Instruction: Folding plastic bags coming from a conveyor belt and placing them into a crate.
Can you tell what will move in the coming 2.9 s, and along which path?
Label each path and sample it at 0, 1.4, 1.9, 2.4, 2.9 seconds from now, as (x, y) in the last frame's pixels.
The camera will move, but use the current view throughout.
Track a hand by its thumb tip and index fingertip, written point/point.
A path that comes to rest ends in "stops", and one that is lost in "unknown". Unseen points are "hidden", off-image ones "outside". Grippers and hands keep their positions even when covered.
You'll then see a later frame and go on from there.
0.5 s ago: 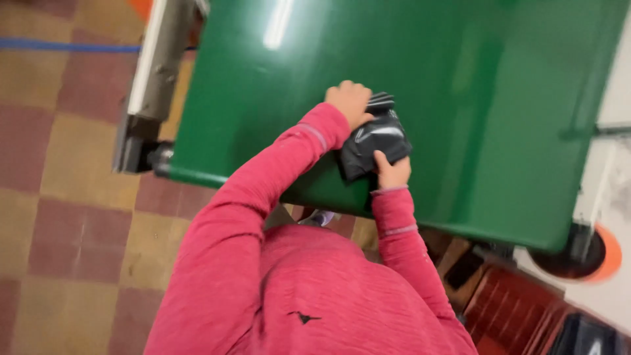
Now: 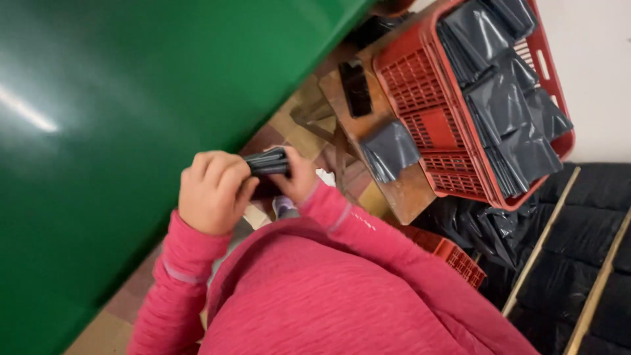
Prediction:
glossy black plastic bag: hidden (9, 203) (15, 204) outside (41, 205)
left hand: (251, 181)/(243, 168) (140, 286)/(87, 276) (82, 301)/(79, 294) (68, 341)/(62, 333) outside
right hand: (273, 171)/(277, 148) (227, 206)/(223, 194) (199, 197)/(201, 194) (176, 235)/(170, 223) (102, 88)/(88, 111)

